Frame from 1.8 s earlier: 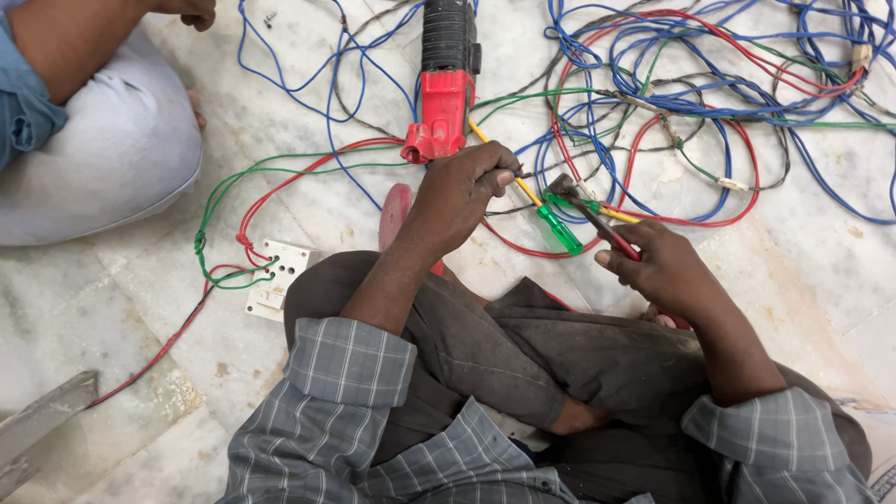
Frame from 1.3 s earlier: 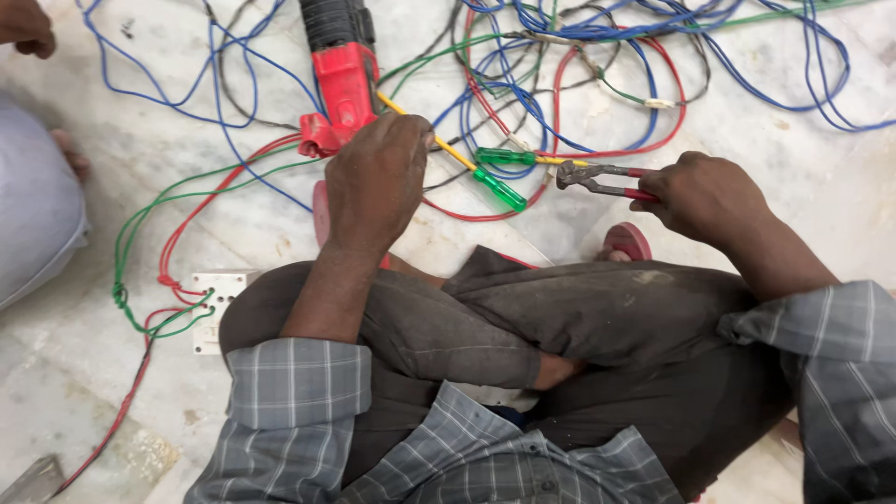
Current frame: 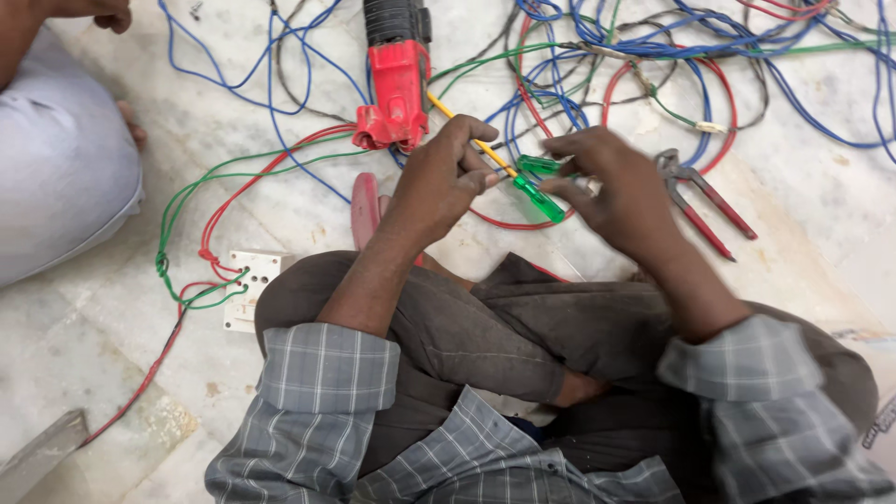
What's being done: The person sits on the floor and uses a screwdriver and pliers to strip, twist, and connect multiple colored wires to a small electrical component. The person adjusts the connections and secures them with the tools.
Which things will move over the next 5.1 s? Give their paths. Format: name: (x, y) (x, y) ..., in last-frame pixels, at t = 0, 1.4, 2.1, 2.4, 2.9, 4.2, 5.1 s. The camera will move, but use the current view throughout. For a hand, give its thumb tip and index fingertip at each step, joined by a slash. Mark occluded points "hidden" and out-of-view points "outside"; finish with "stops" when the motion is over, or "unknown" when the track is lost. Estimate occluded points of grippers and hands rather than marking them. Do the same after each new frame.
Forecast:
left hand: (492, 177)/(490, 138) (498, 176)/(495, 170) (492, 181)/(490, 176) (498, 178)/(492, 171) (498, 178)/(489, 173) (486, 176)/(497, 167) (493, 179)/(483, 173)
right hand: (551, 190)/(559, 157) (517, 194)/(522, 159) (517, 179)/(523, 193) (529, 182)/(532, 168) (517, 191)/(522, 177) (522, 173)/(527, 186) (513, 187)/(514, 173)

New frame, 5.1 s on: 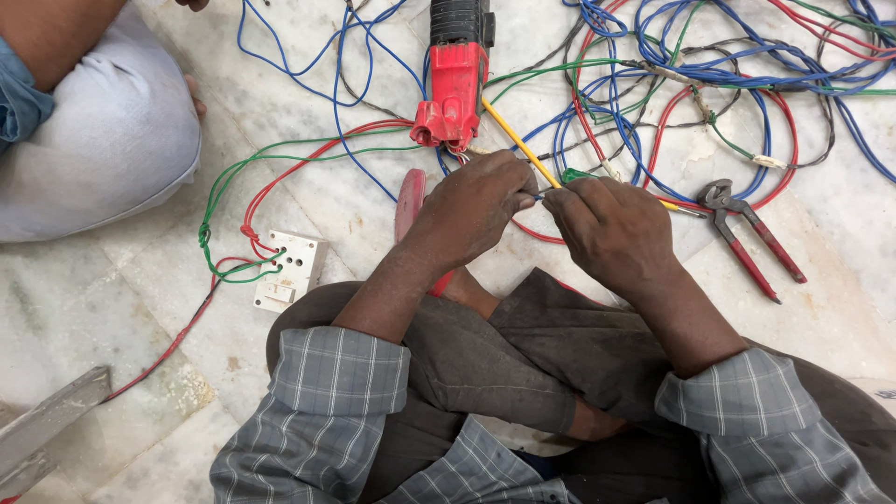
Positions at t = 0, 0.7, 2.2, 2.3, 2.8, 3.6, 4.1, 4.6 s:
blue wire: (538, 196) (532, 196) (455, 178) (452, 190) (452, 192) (458, 180) stops
left hand: (531, 198)/(521, 191) (523, 199)/(514, 194) (448, 180)/(453, 170) (451, 182)/(460, 169) (451, 184)/(444, 179) (449, 181)/(445, 178) (449, 179)/(445, 180) (447, 183)/(439, 186)
right hand: (550, 209)/(554, 195) (558, 191)/(551, 195) (511, 204)/(518, 170) (494, 201)/(503, 165) (488, 175)/(486, 166) (491, 168)/(477, 170) stops

